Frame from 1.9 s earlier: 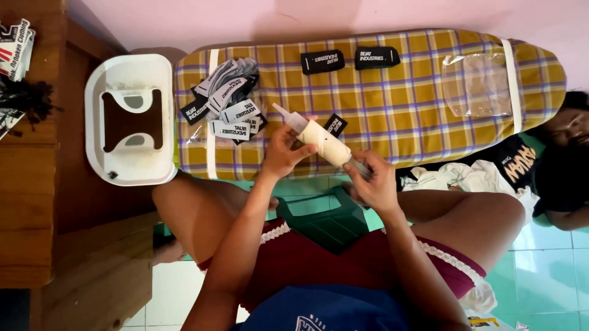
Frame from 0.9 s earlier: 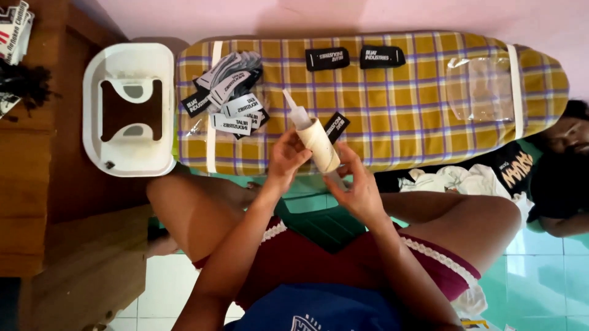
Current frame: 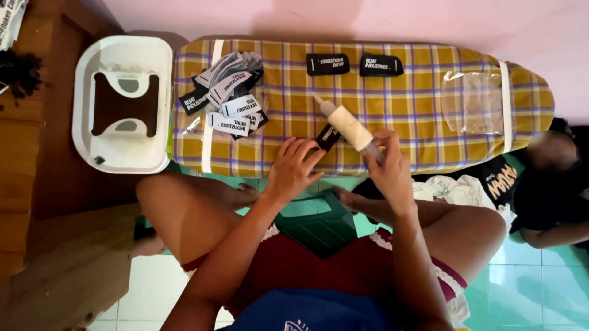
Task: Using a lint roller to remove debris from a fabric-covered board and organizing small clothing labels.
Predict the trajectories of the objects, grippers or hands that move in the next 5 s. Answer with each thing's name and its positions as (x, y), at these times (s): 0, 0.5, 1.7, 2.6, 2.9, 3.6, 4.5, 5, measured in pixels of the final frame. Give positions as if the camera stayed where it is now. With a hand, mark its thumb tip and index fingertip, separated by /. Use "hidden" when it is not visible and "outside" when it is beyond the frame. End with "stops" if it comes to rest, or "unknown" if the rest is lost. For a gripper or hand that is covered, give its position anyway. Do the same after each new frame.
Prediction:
lint roller with beige tube and clear handle: (352, 129) (339, 136) (367, 118) (339, 131) (354, 120) (343, 129) (342, 125) (337, 134)
left hand: (321, 171)/(323, 153) (323, 170)/(324, 153) (297, 137)/(300, 136) (328, 173)/(324, 153) (329, 172)/(325, 152) (329, 170)/(327, 152) (329, 169)/(327, 158) (330, 168)/(325, 159)
right hand: (364, 154)/(375, 135) (360, 155)/(362, 155) (383, 144)/(387, 143) (354, 157)/(356, 152) (372, 151)/(374, 148) (366, 154)/(368, 153) (366, 154)/(371, 152) (364, 157)/(373, 154)

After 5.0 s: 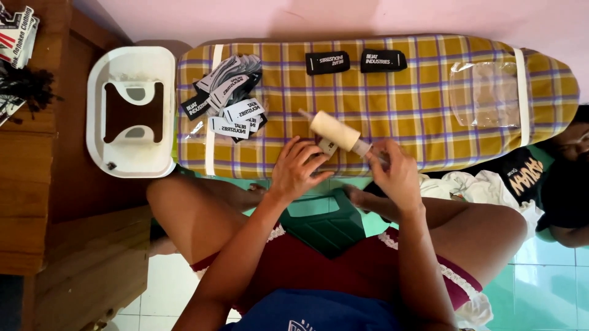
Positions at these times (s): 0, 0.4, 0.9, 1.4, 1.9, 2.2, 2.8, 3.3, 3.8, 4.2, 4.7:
lint roller with beige tube and clear handle: (338, 132) (351, 119) (360, 113) (326, 125) (316, 125) (354, 121) (403, 134) (434, 124) (354, 143) (402, 121) (351, 132)
black and white clothing label: (328, 145) (333, 140) (339, 146) (283, 156) (222, 135) (265, 134) (351, 131) (351, 124) (355, 117) (344, 128) (360, 199)
left hand: (332, 168)/(326, 159) (332, 168)/(325, 159) (334, 170)/(332, 168) (273, 152)/(275, 155) (214, 129)/(215, 134) (257, 130)/(257, 130) (347, 147)/(353, 136) (346, 159)/(347, 140) (338, 158)/(333, 135) (341, 167)/(341, 147) (354, 201)/(349, 200)
right hand: (366, 155)/(375, 152) (380, 152)/(384, 153) (390, 151)/(392, 154) (358, 164)/(356, 163) (335, 159)/(340, 159) (379, 164)/(376, 163) (420, 183)/(417, 184) (446, 182)/(445, 180) (381, 188)/(379, 184) (422, 183)/(419, 179) (395, 186)/(391, 183)

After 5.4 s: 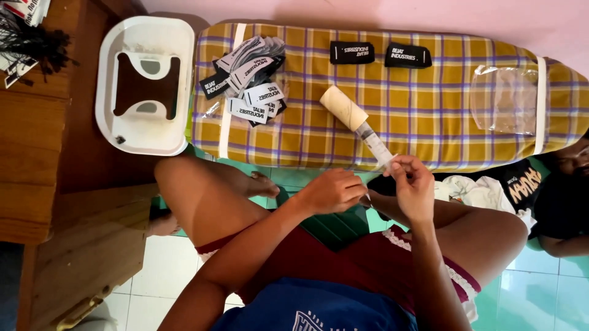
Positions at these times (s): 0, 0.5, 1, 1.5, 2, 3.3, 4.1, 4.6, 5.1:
lint roller with beige tube and clear handle: (355, 120) (421, 109) (405, 123) (373, 140) (365, 125) (398, 135) (402, 138) (392, 139) (383, 145)
black and white clothing label: (367, 197) (355, 151) (353, 138) (349, 133) hidden (359, 139) (364, 143) (367, 142) (362, 144)
left hand: (364, 194)/(364, 192) (356, 150)/(356, 149) (350, 157)/(346, 145) (352, 156)/(357, 124) (365, 158)/(372, 126) (355, 155)/(358, 134) (342, 148)/(349, 145) (353, 151)/(355, 144) (357, 169)/(353, 156)
right hand: (395, 163)/(391, 161) (435, 170)/(431, 170) (421, 183)/(418, 185) (403, 194)/(396, 191) (360, 178)/(375, 149) (388, 197)/(406, 163) (390, 190)/(405, 165) (375, 193)/(388, 158) (373, 197)/(385, 169)

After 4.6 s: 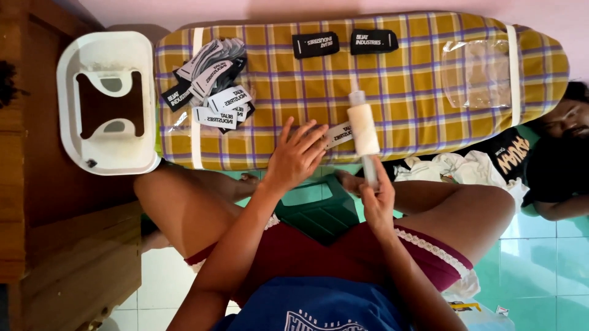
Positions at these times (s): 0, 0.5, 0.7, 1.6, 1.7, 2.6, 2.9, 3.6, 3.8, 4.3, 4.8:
lint roller with beige tube and clear handle: (364, 130) (357, 135) (377, 128) (353, 133) (371, 126) (341, 135) (371, 124) (337, 134) (353, 128) (350, 130) (340, 135)
black and white clothing label: (339, 135) (335, 137) (340, 132) (332, 138) (340, 133) (351, 129) (341, 133) (353, 128) (334, 137) (332, 137) (354, 130)
left hand: (326, 147)/(328, 139) (333, 163)/(328, 151) (331, 161)/(327, 149) (331, 158)/(327, 149) stops
right hand: (353, 186)/(362, 149) (354, 189)/(362, 160) (371, 184)/(381, 159) (363, 189)/(364, 160) (375, 183)/(381, 154) (352, 191)/(352, 164) (375, 183)/(379, 153) (351, 189)/(352, 161) (358, 185)/(361, 158) (355, 187)/(357, 157) (352, 189)/(352, 163)

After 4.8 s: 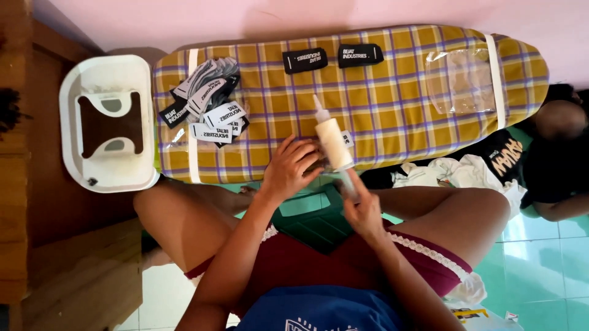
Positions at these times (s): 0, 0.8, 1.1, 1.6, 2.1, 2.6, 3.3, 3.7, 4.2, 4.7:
lint roller with beige tube and clear handle: (333, 144) (423, 68) (439, 73) (433, 71) (420, 69) (422, 68) (419, 69) (410, 71) (362, 127) (329, 150)
black and white clothing label: (346, 139) (326, 85) (312, 61) (305, 61) stops
black and white clothing label: hidden hidden hidden hidden hidden (216, 89) (276, 103) (324, 132) (326, 141) (336, 137)
left hand: (324, 165)/(318, 157) (311, 87)/(313, 82) (303, 57)/(300, 56) (273, 66)/(268, 61) (214, 93)/(207, 92) (215, 84)/(213, 86) (275, 100)/(273, 100) (324, 139)/(324, 123) (318, 151)/(307, 143) (312, 146)/(305, 144)
right hand: (348, 197)/(347, 171) (408, 127)/(432, 99) (415, 131)/(438, 104) (412, 129)/(434, 102) (409, 126)/(427, 100) (410, 124)/(430, 98) (410, 124)/(428, 100) (401, 129)/(421, 99) (370, 184)/(381, 154) (339, 186)/(345, 176)

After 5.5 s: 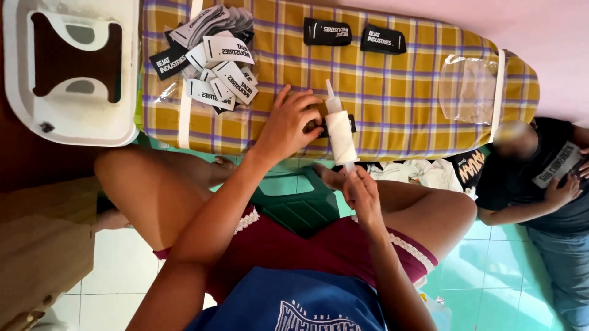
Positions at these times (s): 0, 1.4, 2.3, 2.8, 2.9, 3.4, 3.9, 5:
lint roller with beige tube and clear handle: (341, 137) (357, 128) (337, 127) (359, 120) (338, 125) (361, 121) (377, 119) (356, 118)
black and white clothing label: (337, 125) (332, 126) (349, 124) (334, 125) (350, 124) (336, 126) (339, 125) (334, 126)
left hand: (321, 127)/(315, 125) (322, 124)/(320, 111) stops
right hand: (354, 171)/(341, 174) (366, 170)/(350, 169) (352, 171)/(340, 171) (363, 170)/(350, 167) (351, 171)/(339, 170) (366, 168)/(353, 168) (376, 168)/(361, 165) (365, 172)/(353, 169)

